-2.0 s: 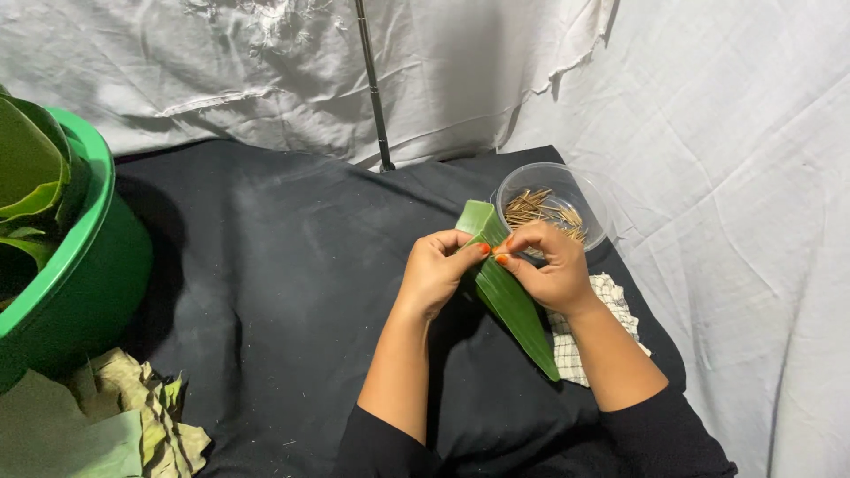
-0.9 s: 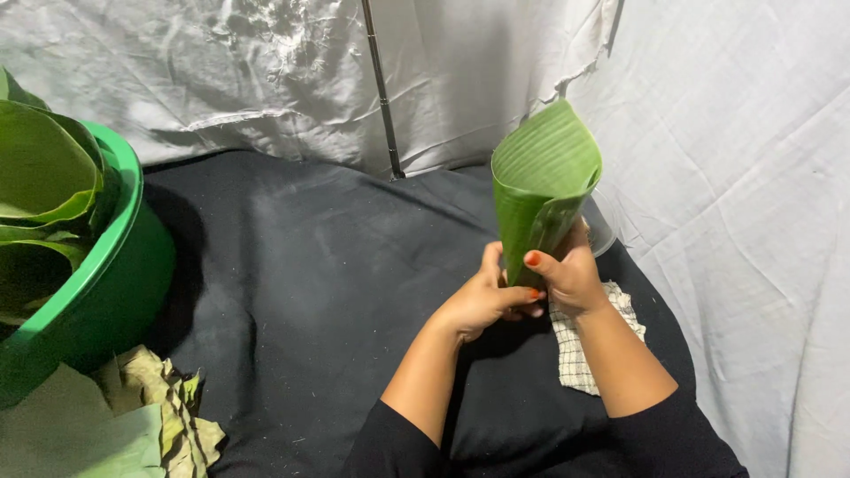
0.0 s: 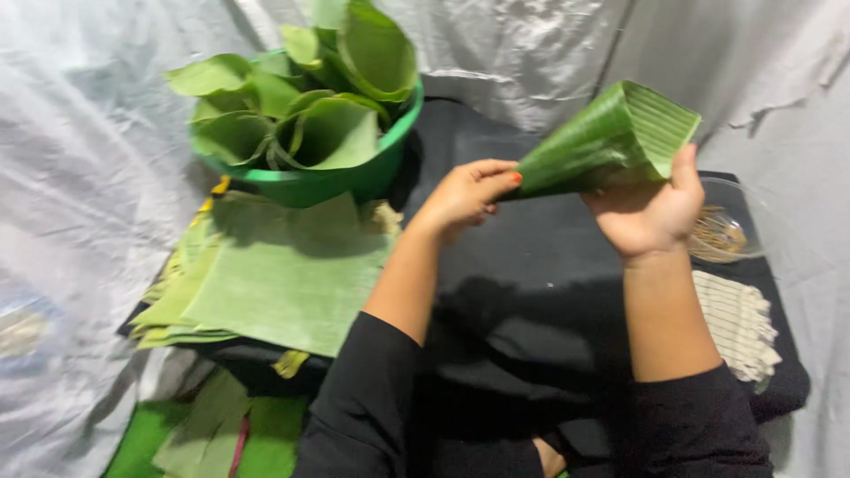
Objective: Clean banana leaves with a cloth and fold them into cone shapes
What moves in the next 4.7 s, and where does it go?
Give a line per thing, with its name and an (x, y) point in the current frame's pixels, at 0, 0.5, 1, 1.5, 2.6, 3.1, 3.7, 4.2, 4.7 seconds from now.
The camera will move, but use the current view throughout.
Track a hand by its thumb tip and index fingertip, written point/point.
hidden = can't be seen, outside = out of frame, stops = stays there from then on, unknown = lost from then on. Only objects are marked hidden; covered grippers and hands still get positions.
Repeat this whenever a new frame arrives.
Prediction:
banana leaf cone: (611, 143) (417, 120) (363, 153) (360, 149) (336, 156) stops
flat rectangular banana leaf: (295, 272) (295, 272) (295, 272) (295, 272) (309, 279) (311, 279) (375, 280) (532, 265) (559, 281)
left hand: (513, 181)/(518, 171) (369, 137)/(367, 125) (331, 129)/(339, 121) (269, 166)/(284, 156) (257, 299)/(224, 283) (231, 291)/(222, 285) (284, 278)/(278, 273) (449, 276)/(449, 261) (473, 283)/(467, 264)
right hand: (687, 142)/(632, 119) (496, 118)/(473, 91) (412, 151)/(433, 130) (412, 148)/(423, 143) (356, 344)/(346, 317) (369, 338)/(376, 296) (455, 313)/(449, 279) (622, 294)/(623, 265) (676, 308)/(694, 290)

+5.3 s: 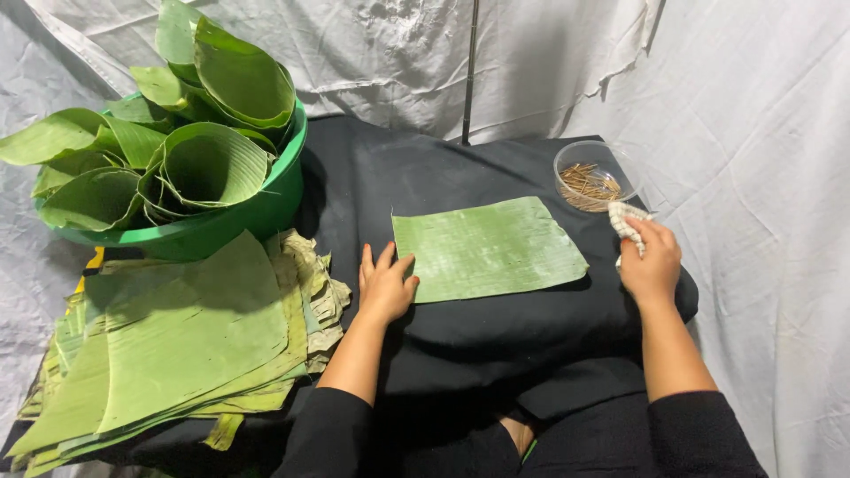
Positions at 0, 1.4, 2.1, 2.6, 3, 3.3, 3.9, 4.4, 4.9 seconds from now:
white checkered cloth: (630, 228) (455, 262) (468, 236) (524, 219) (470, 233) (529, 224) (462, 241) (506, 241) (551, 264)
left hand: (415, 280)/(411, 260) (424, 293)/(401, 259) stops
right hand: (627, 244)/(626, 222) (434, 275)/(431, 248) (441, 247)/(446, 223) (498, 223)/(506, 202) (445, 244)/(451, 218) (506, 229)/(513, 206) (441, 254)/(442, 228) (480, 249)/(488, 224) (530, 272)/(538, 245)

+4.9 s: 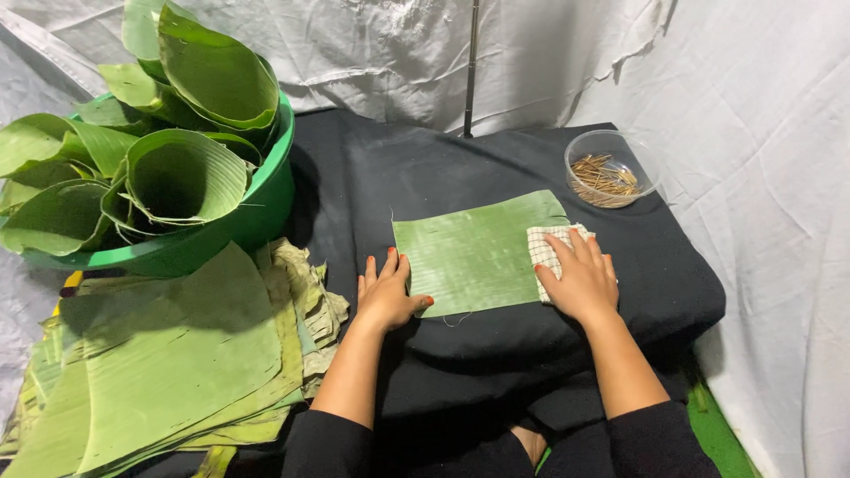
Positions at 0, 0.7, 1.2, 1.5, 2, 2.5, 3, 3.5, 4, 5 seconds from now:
white checkered cloth: (563, 260) (542, 270) (493, 272) (500, 280) (550, 268) (495, 272) (495, 272) (503, 256) (459, 261) (432, 259)
left hand: (429, 301)/(401, 259) (429, 300)/(402, 258) (428, 298)/(402, 257) (428, 300)/(402, 257) (429, 301)/(403, 258) (430, 301)/(404, 259) (425, 293)/(405, 255) (546, 278)/(535, 249) (503, 274)/(488, 252) (475, 270)/(459, 245)
right hand: (541, 270)/(549, 240) (522, 278)/(526, 246) (465, 288)/(469, 254) (479, 297)/(477, 260) (522, 277)/(529, 245) (560, 253)/(569, 229) (590, 254)/(587, 241) (591, 256)/(581, 247) (590, 256)/(581, 248) (590, 258)/(575, 250)

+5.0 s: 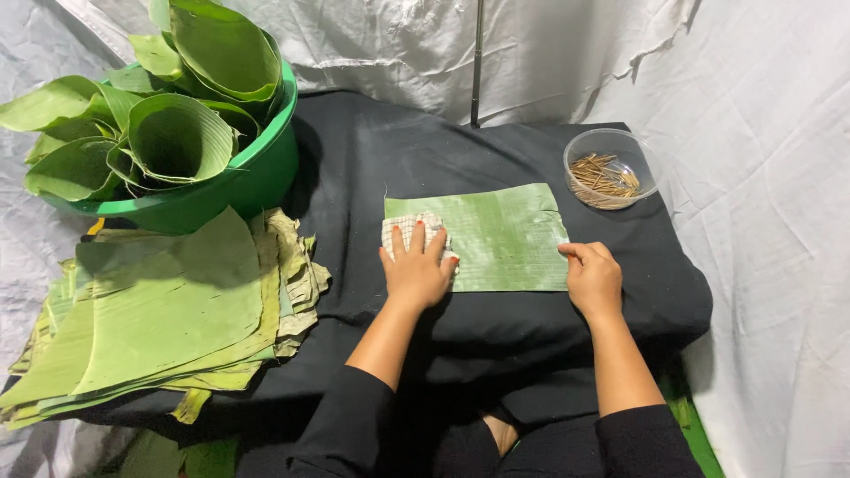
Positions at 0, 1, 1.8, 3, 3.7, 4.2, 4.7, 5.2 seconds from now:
white checkered cloth: (416, 247) (416, 225) (407, 213) (442, 245) (410, 258) (340, 228) (328, 242) (328, 242)
left hand: (453, 260)/(442, 235) (455, 236)/(437, 212) (441, 224)/(427, 199) (486, 267)/(470, 237) (437, 275)/(434, 252) (377, 242)/(370, 220) (401, 289)/(403, 270) (395, 276)/(403, 272)
right hand: (573, 260)/(558, 251) (572, 264)/(554, 257) (568, 266)/(552, 262) (571, 263)/(555, 261) (571, 259)/(557, 258) (575, 261)/(562, 258) (576, 261)/(563, 255) (563, 299)/(563, 266)

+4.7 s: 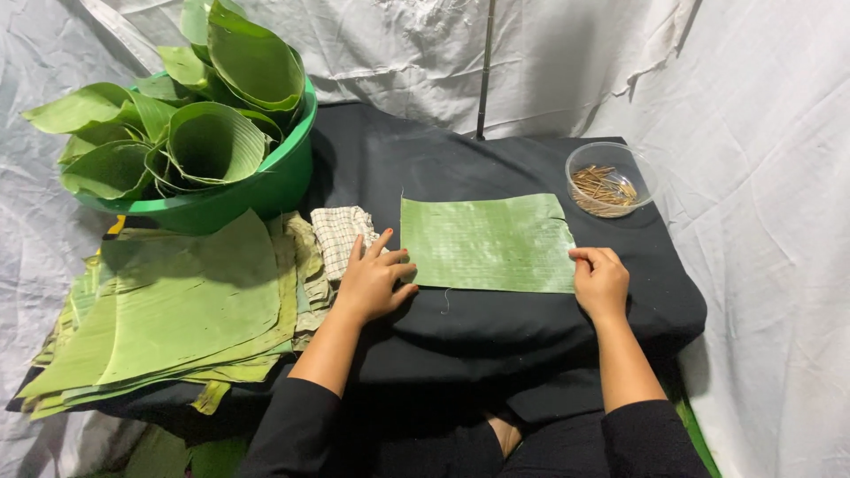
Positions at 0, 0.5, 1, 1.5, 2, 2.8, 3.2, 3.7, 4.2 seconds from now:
flat rectangular banana leaf: (487, 244) (489, 243) (485, 241) (506, 264) (510, 263) (482, 232) (476, 228) (475, 227) (481, 224)
white checkered cloth: (344, 240) (344, 240) (344, 240) (344, 240) (344, 240) (344, 240) (344, 240) (342, 234) (459, 222)
left hand: (413, 288)/(414, 268) (405, 275)/(413, 271) (402, 273)/(409, 269) (387, 266)/(395, 255) (395, 227)/(399, 226) (397, 201)/(397, 202) (403, 217)/(397, 201) (364, 254)/(361, 225) (467, 249)/(468, 210)
right hand: (581, 262)/(568, 256) (569, 298)/(569, 266) (585, 282)/(580, 272) (637, 255)/(637, 248) (633, 202)/(629, 193) (556, 184)/(554, 169) (554, 221)/(544, 205) (542, 259)/(539, 239) (542, 257)/(540, 239)

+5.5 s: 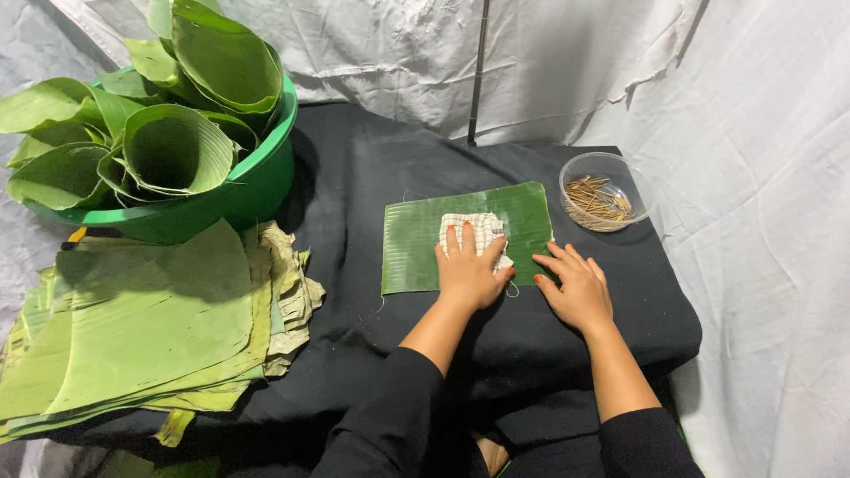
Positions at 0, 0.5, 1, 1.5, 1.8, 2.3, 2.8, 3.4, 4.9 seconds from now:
white checkered cloth: (473, 243) (404, 239) (475, 225) (400, 217) (466, 223) (400, 223) (466, 236) (406, 243) (458, 224)
left hand: (511, 269)/(501, 241) (444, 259)/(429, 235) (511, 250)/(499, 226) (438, 232)/(423, 210) (499, 248)/(489, 224) (437, 240)/(423, 219) (504, 264)/(491, 236) (446, 265)/(431, 240) (491, 248)/(482, 224)

